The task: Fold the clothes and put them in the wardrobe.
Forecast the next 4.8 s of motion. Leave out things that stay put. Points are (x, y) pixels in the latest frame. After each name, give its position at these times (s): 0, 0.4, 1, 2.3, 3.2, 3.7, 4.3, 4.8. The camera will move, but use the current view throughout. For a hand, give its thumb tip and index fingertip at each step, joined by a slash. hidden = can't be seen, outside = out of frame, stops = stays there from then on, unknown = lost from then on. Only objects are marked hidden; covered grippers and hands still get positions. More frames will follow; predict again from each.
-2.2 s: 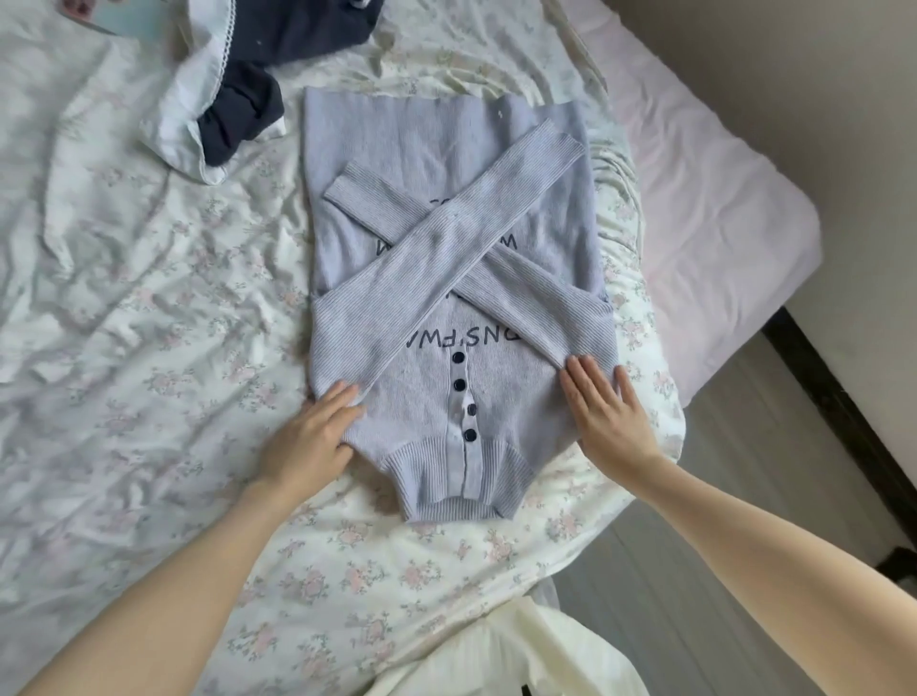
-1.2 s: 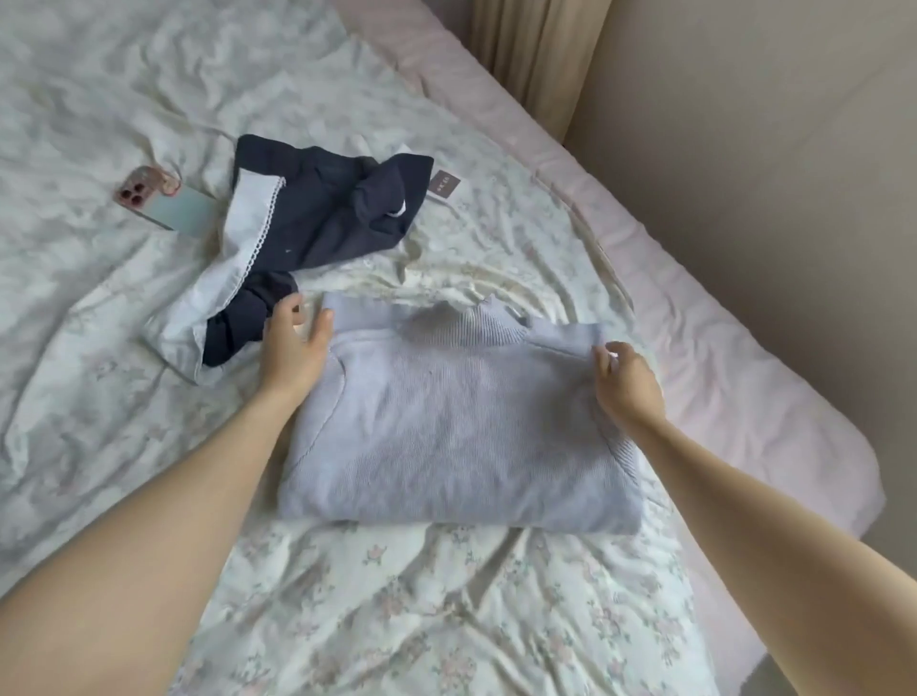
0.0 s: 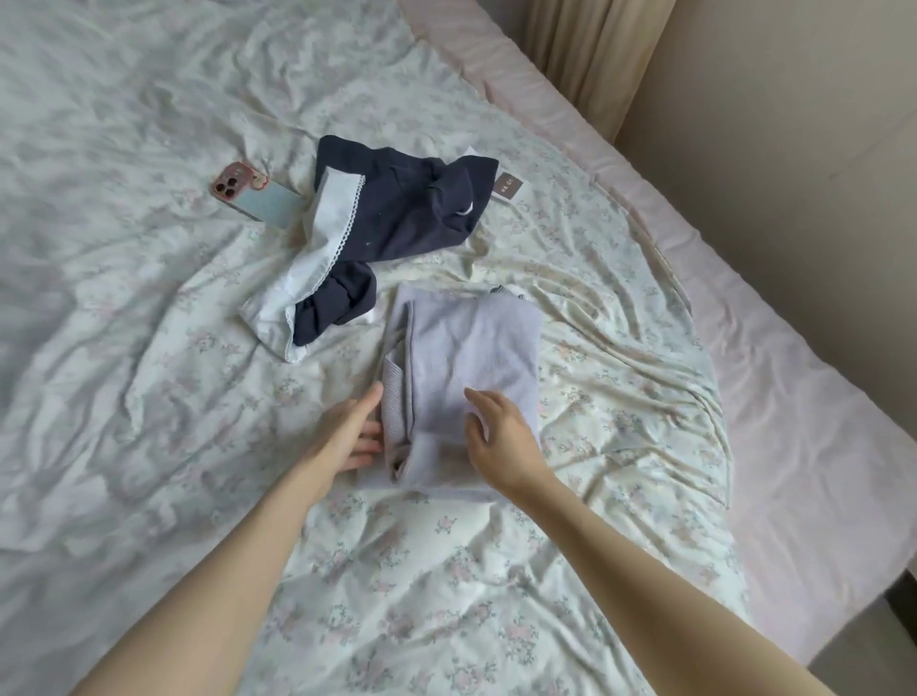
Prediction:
left hand: (382, 382)/(384, 403) (409, 403)/(392, 346) (408, 364)/(368, 353) unknown
right hand: (471, 412)/(467, 390) (472, 467)/(468, 425) (507, 383)/(515, 395) unknown

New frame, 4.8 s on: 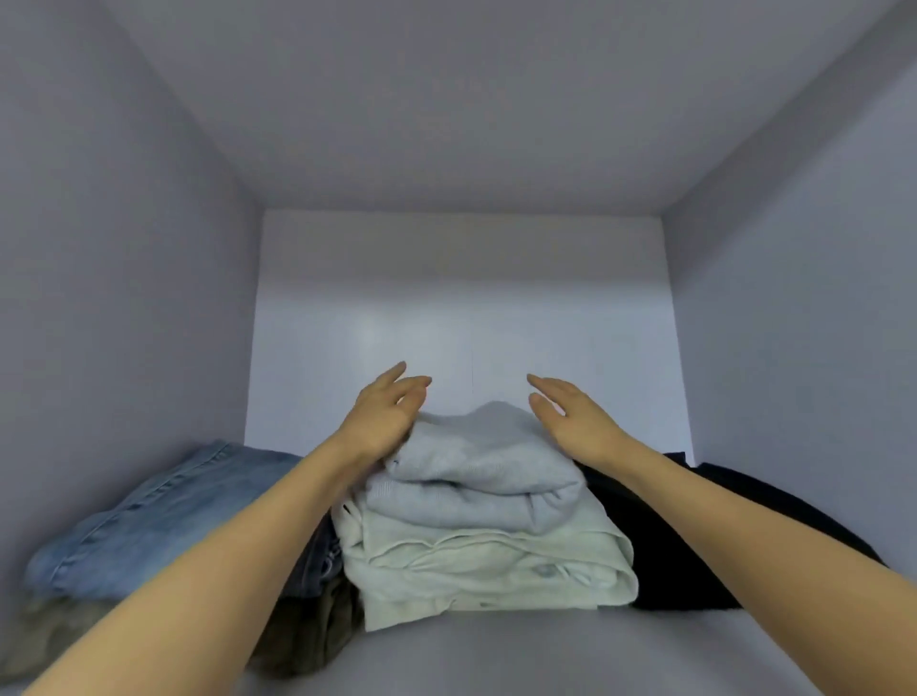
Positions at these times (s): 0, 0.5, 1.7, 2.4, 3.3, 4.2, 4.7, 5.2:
left hand: (419, 390)/(432, 380) (331, 547)/(335, 480) unknown
right hand: (528, 396)/(522, 377) (503, 537)/(465, 517) unknown

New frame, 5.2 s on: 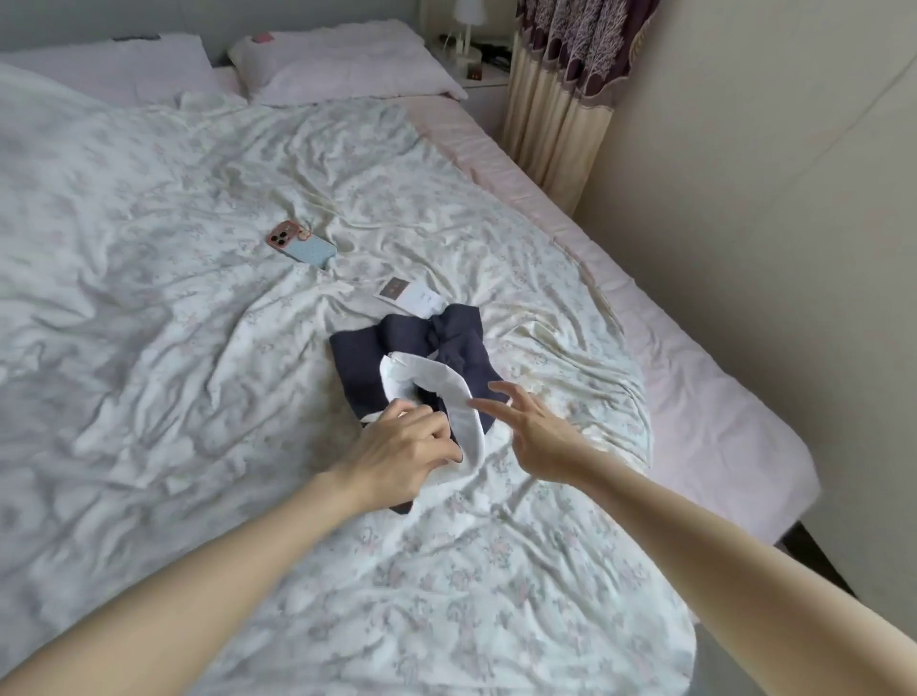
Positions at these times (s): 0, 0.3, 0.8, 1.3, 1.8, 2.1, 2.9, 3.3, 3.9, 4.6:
navy top with white collar: (415, 373) (459, 609) outside outside (406, 341) (443, 225) (418, 497) (419, 473) (419, 438) (421, 427)
left hand: (433, 460)/(447, 459) (411, 563)/(461, 574) (343, 641)/(414, 642) (218, 517)/(231, 515) (176, 70)/(254, 2) (163, 98)/(238, 47) (323, 512)/(328, 498) (381, 401)/(366, 407) (361, 361)/(354, 363) (370, 345)/(356, 319)
right hand: (526, 427)/(466, 394) (540, 575)/(505, 571) outside/(476, 692) (583, 557)/(559, 500) (683, 135)/(659, 123) (686, 190)/(663, 123) (545, 543)/(532, 525) (503, 420)/(504, 412) (490, 371)/(498, 363) (501, 357)/(512, 333)

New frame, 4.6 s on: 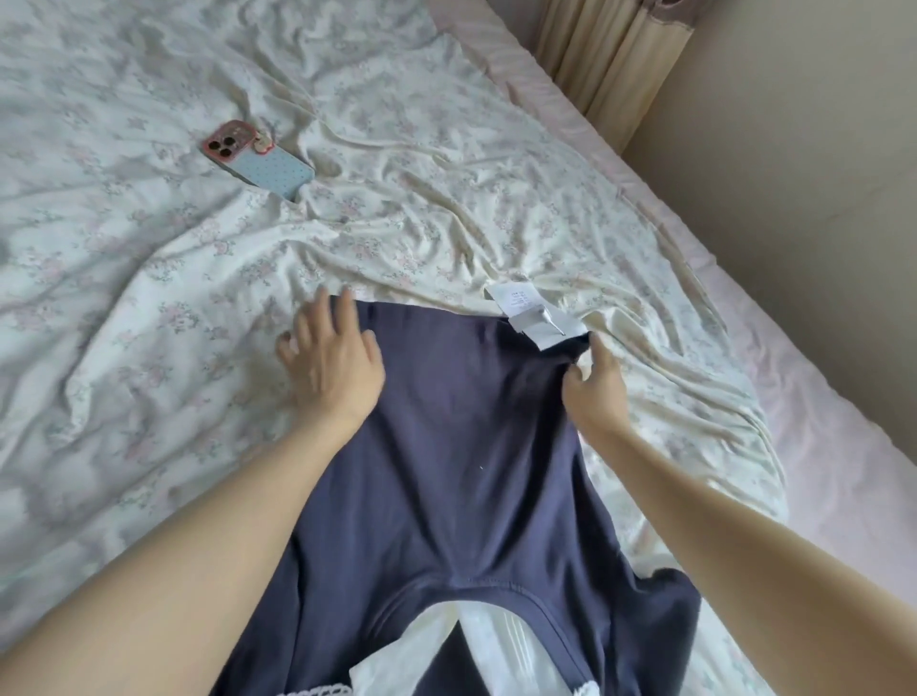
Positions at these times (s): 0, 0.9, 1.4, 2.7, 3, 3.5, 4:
navy top with white collar: (458, 502) (448, 532) (448, 552) (458, 536) (453, 543) (449, 540) (442, 538)
left hand: (364, 333)/(341, 288) (553, 635)/(534, 555) outside (637, 596)/(667, 566) (615, 614)/(630, 617) (642, 652)/(669, 592) (588, 588)/(602, 553)
right hand: (575, 367)/(590, 327) (714, 649)/(671, 603) (688, 626)/(683, 591) (729, 673)/outside (710, 624)/(703, 592) (787, 591)/(757, 581) (765, 635)/(760, 588)

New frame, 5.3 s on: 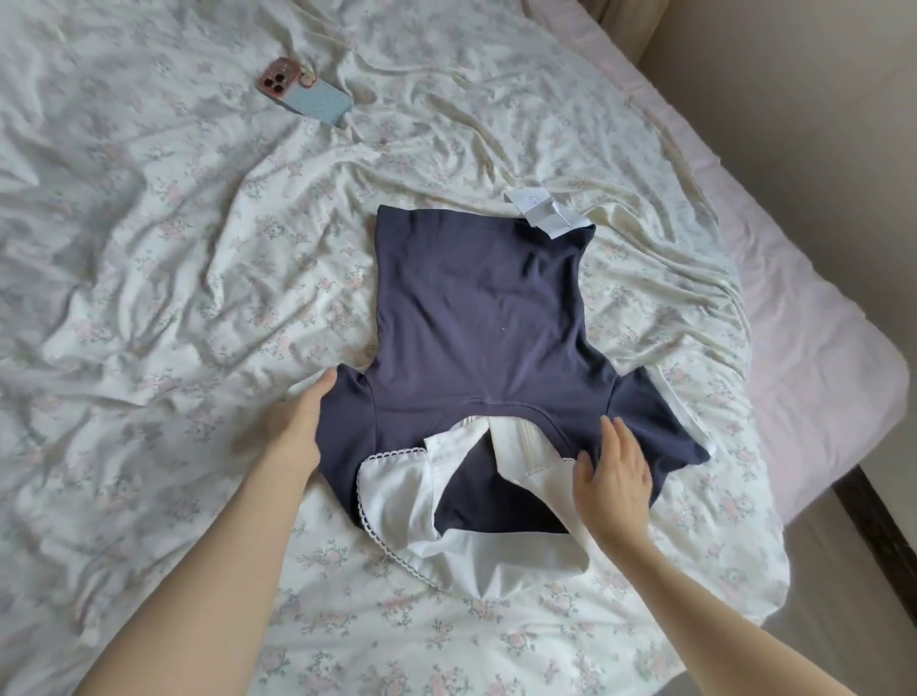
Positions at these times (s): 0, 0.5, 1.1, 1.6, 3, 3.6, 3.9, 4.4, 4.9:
navy top with white collar: (484, 385) (490, 386) (484, 387) (483, 390) (488, 283) (489, 284) (488, 287) (487, 290) (486, 295)
left hand: (336, 367)/(326, 393) (463, 449)/(454, 400) (420, 415)/(407, 378) (455, 482)/(443, 418) (419, 249)/(373, 261) (422, 211)/(419, 188) (387, 231)/(399, 219) (440, 217)/(432, 215) (416, 226)/(367, 224)
right hand: (584, 453)/(603, 416) (674, 426)/(690, 468) (536, 448)/(527, 429) (536, 483)/(532, 437) (567, 255)/(580, 276) (571, 218)/(559, 191) (569, 225)/(564, 199) (572, 210)/(579, 211) (565, 250)/(583, 279)

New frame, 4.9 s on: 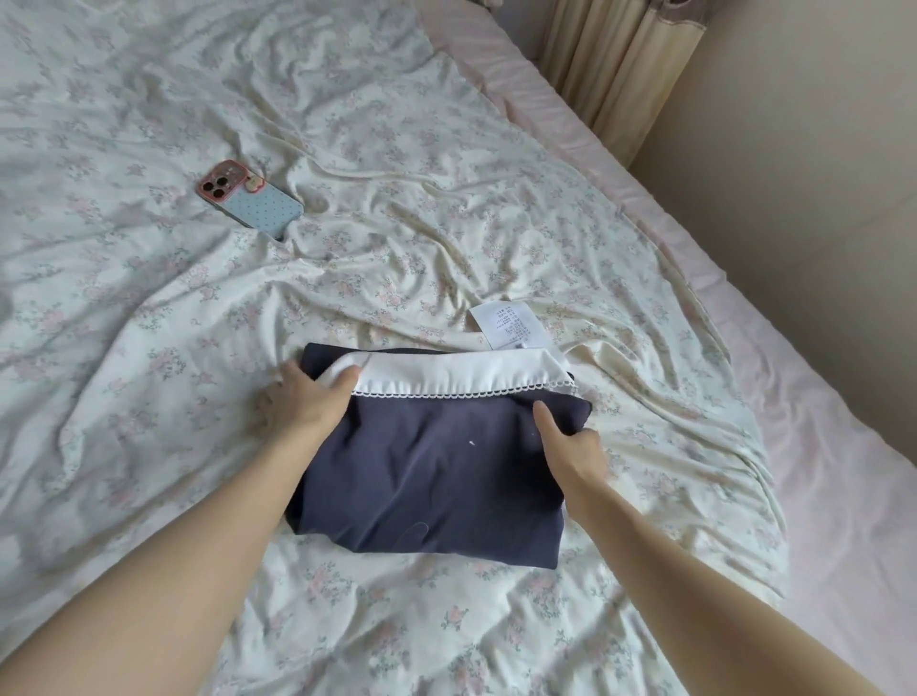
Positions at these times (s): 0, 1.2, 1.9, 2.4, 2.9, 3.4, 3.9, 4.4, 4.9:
navy top with white collar: (437, 456) (432, 455) (384, 449) (347, 440) (355, 440) (343, 491) hidden hidden hidden
left hand: (351, 367)/(295, 358) (393, 323)/(381, 300) (312, 382)/(304, 352) (338, 445)/(298, 399) (306, 446)/(282, 435) (261, 452)/(266, 457) unknown
right hand: (539, 404)/(565, 431) (545, 363)/(559, 348) (424, 372)/(435, 354) (384, 410)/(356, 361) (377, 295)/(396, 267) (391, 458)/(387, 434) unknown

